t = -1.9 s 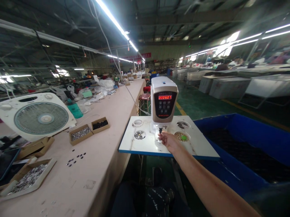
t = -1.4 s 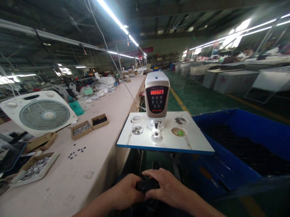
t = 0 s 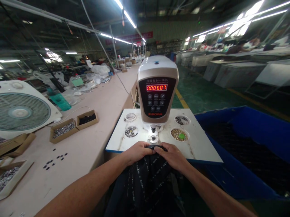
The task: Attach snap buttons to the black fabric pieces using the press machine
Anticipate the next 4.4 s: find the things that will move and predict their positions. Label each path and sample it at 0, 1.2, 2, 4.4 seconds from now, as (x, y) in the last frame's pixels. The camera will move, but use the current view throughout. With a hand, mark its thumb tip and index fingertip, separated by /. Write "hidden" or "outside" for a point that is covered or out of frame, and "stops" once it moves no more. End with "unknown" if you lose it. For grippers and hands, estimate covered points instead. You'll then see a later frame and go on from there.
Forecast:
black printed fabric piece: (149, 178) (151, 158) (151, 163) hidden
left hand: (156, 152)/(156, 152) (154, 136)/(151, 138) (152, 136)/(150, 135) outside
right hand: (155, 147)/(157, 152) (155, 132)/(155, 134) (157, 132)/(156, 131) unknown

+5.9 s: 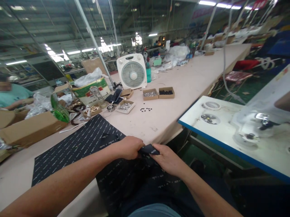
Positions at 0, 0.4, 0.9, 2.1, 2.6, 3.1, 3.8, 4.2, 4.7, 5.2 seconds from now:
black printed fabric piece: (134, 176) (138, 172) (140, 168) hidden hidden (149, 160) (174, 212) (173, 210) (176, 215) (172, 203)
small black snap button cap: hidden hidden hidden (152, 110) (149, 108) (155, 125) (176, 188) (175, 189) (174, 189) hidden
left hand: (138, 155)/(141, 154) (144, 154)/(148, 157) (146, 163)/(150, 158) unknown
right hand: (150, 152)/(151, 157) (154, 158)/(154, 155) (156, 150)/(155, 154) (152, 111)/(152, 112) (149, 107)/(151, 110) unknown

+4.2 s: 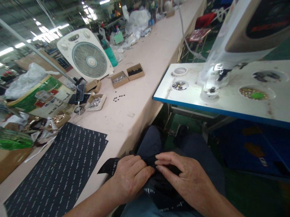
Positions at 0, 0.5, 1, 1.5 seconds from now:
black printed fabric piece: (156, 187) (160, 189) (156, 180) (157, 171)
left hand: (149, 174)/(154, 171) (147, 171)/(154, 170) (145, 171)/(152, 170) (162, 181)/(159, 173)
right hand: (160, 166)/(155, 160) (160, 166)/(152, 163) (161, 193)/(152, 158) (166, 173)/(154, 157)

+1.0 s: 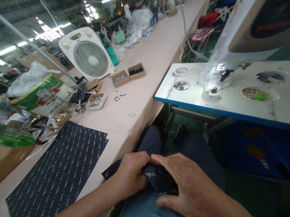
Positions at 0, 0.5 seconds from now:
black printed fabric piece: (156, 180) (157, 171)
left hand: (145, 171)/(152, 170) (161, 181)/(159, 173)
right hand: (161, 193)/(152, 158) (166, 173)/(154, 157)

